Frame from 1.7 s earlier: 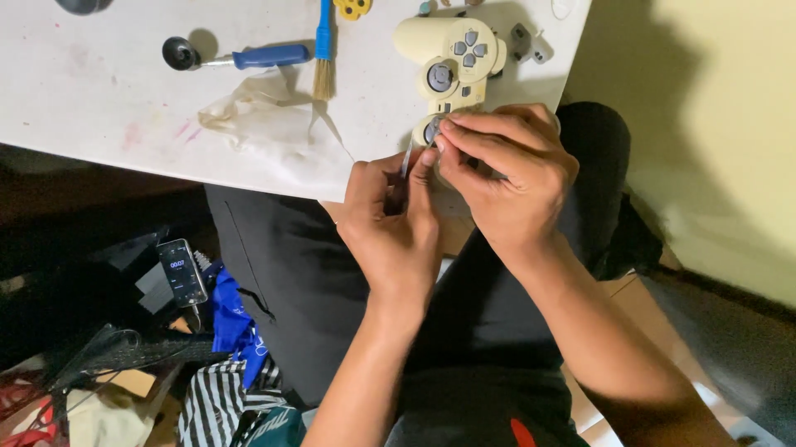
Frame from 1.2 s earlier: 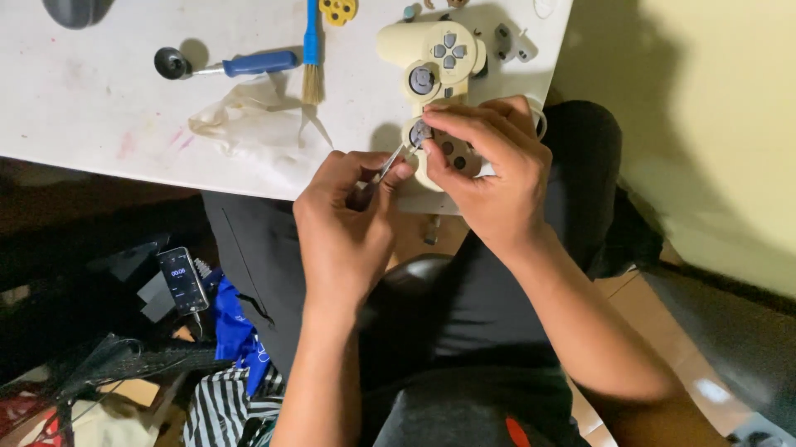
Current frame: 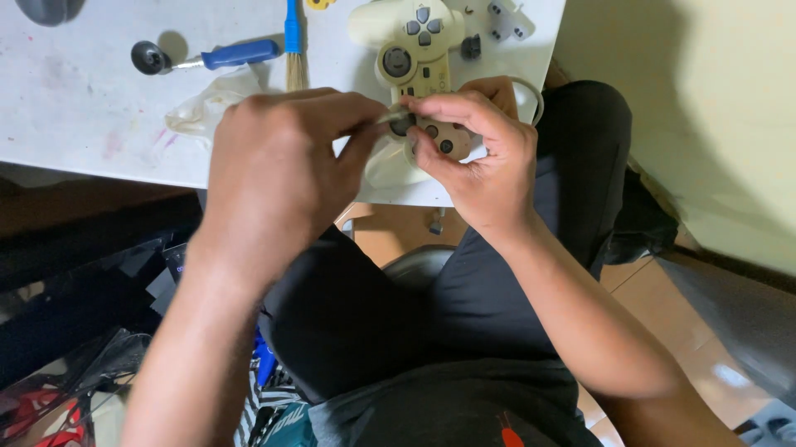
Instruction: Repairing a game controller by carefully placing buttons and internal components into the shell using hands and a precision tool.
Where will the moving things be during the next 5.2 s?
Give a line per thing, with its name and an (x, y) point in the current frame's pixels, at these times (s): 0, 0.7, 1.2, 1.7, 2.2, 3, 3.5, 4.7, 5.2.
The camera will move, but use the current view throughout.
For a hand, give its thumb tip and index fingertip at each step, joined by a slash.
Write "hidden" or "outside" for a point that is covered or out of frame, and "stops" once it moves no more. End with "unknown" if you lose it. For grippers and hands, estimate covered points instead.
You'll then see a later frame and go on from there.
metal tweezers: (377, 123) (348, 147) (362, 139) (377, 121) (375, 132) (359, 153) (361, 145) (365, 128) (356, 129)
left hand: (374, 119)/(380, 111) (366, 146)/(365, 152) (366, 144)/(364, 147) (365, 138)/(340, 153) (360, 148)/(338, 157) (371, 151)/(372, 154) (371, 145)/(372, 140) (368, 132)/(370, 123) (360, 131)/(375, 127)
right hand: (409, 128)/(416, 106) (399, 135)/(412, 108) (397, 134)/(416, 111) (397, 131)/(410, 115) (395, 135)/(407, 114) (397, 134)/(404, 119) (401, 133)/(409, 102) (403, 131)/(408, 104) (401, 133)/(403, 107)

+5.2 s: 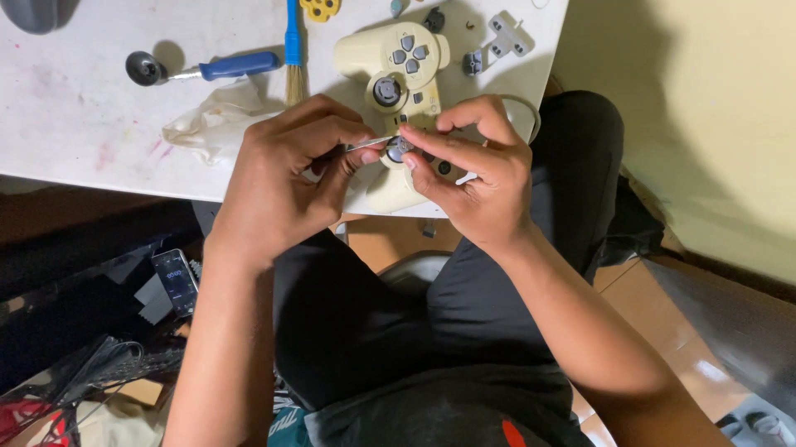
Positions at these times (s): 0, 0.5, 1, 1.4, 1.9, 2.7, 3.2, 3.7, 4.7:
metal tweezers: (361, 147) (368, 143) (400, 141) (397, 138) (402, 136) (367, 135) (398, 143) (401, 143) (361, 171)
left hand: (364, 149)/(380, 145) (364, 146)/(372, 143) (348, 137)/(363, 142) (364, 132)/(379, 131) (340, 125)/(369, 140) (354, 137)/(369, 129) (344, 128)/(371, 135) (370, 125)/(398, 155) (401, 166)/(389, 142)
right hand: (405, 149)/(408, 125) (404, 151)/(412, 123) (408, 149)/(411, 124) (406, 151)/(411, 123) (406, 153)/(411, 125) (403, 155)/(409, 127) (403, 153)/(408, 126) (402, 158)/(412, 129) (420, 141)/(421, 126)

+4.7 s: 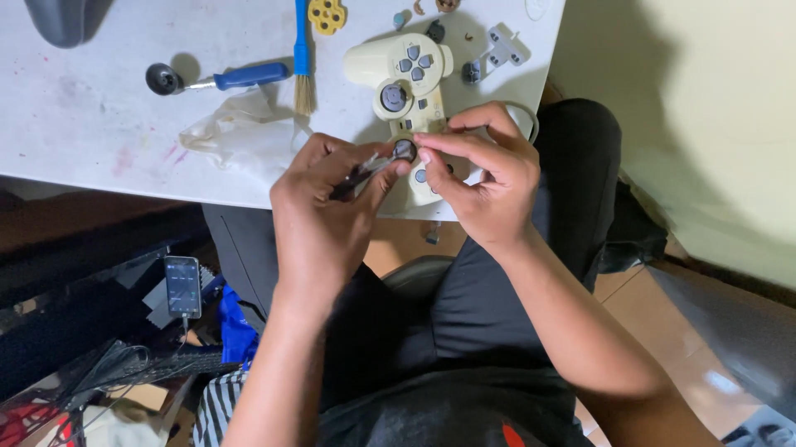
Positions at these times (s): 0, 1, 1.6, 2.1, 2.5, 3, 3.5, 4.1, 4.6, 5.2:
metal tweezers: (364, 174) (348, 194) (398, 195) (379, 180) (367, 182) (376, 172) (412, 171) (372, 186) (396, 170) (371, 170)
left hand: (403, 169)/(391, 146) (376, 181)/(384, 187) (434, 188)/(444, 190) (364, 189)/(397, 180) (376, 191)/(378, 182) (379, 171)/(388, 155) (391, 174)/(404, 165) (382, 193)/(378, 177) (381, 181)/(389, 180) (387, 174)/(386, 166)
right hand: (421, 145)/(422, 132) (438, 164)/(430, 165) (438, 164)/(430, 168) (462, 13)/(465, 14) (495, 3)/outside (408, 162)/(406, 131) (406, 160)/(411, 133) (407, 168)/(409, 132) (406, 157)/(406, 134) (405, 165)/(407, 130)

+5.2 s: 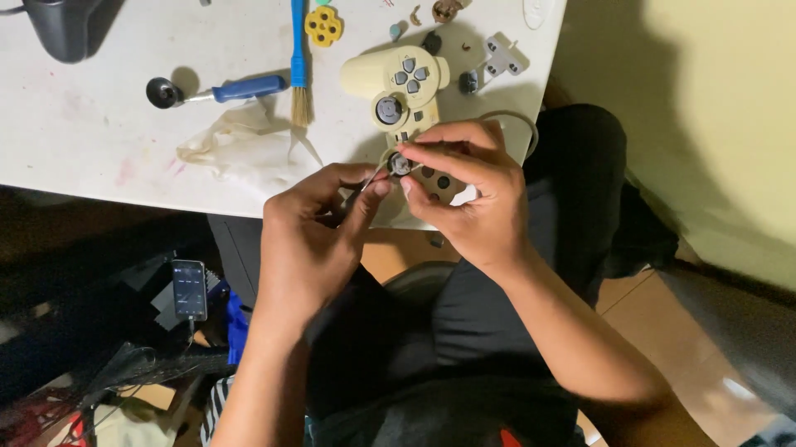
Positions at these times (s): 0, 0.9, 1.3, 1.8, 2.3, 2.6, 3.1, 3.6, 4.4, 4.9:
metal tweezers: (367, 184) (398, 174) (364, 176) (350, 190) (388, 172) (380, 177) (393, 172) (400, 172) (373, 179) (377, 186)
left hand: (383, 187)/(383, 178) (356, 202)/(365, 200) (388, 180)/(399, 182) (374, 187)/(377, 178) (372, 174)/(358, 201) (373, 184)/(375, 173) (369, 174)/(363, 204) (385, 173)/(383, 181) (390, 178)/(392, 170) (389, 194)/(399, 180)
right hand: (402, 177)/(403, 144) (400, 179)/(404, 155) (404, 173)/(406, 148) (407, 169)/(402, 147) (403, 166)/(401, 148) (405, 166)/(402, 146) (407, 168)/(399, 146) (405, 170)/(404, 151) (408, 169)/(417, 129) (414, 178)/(425, 133)

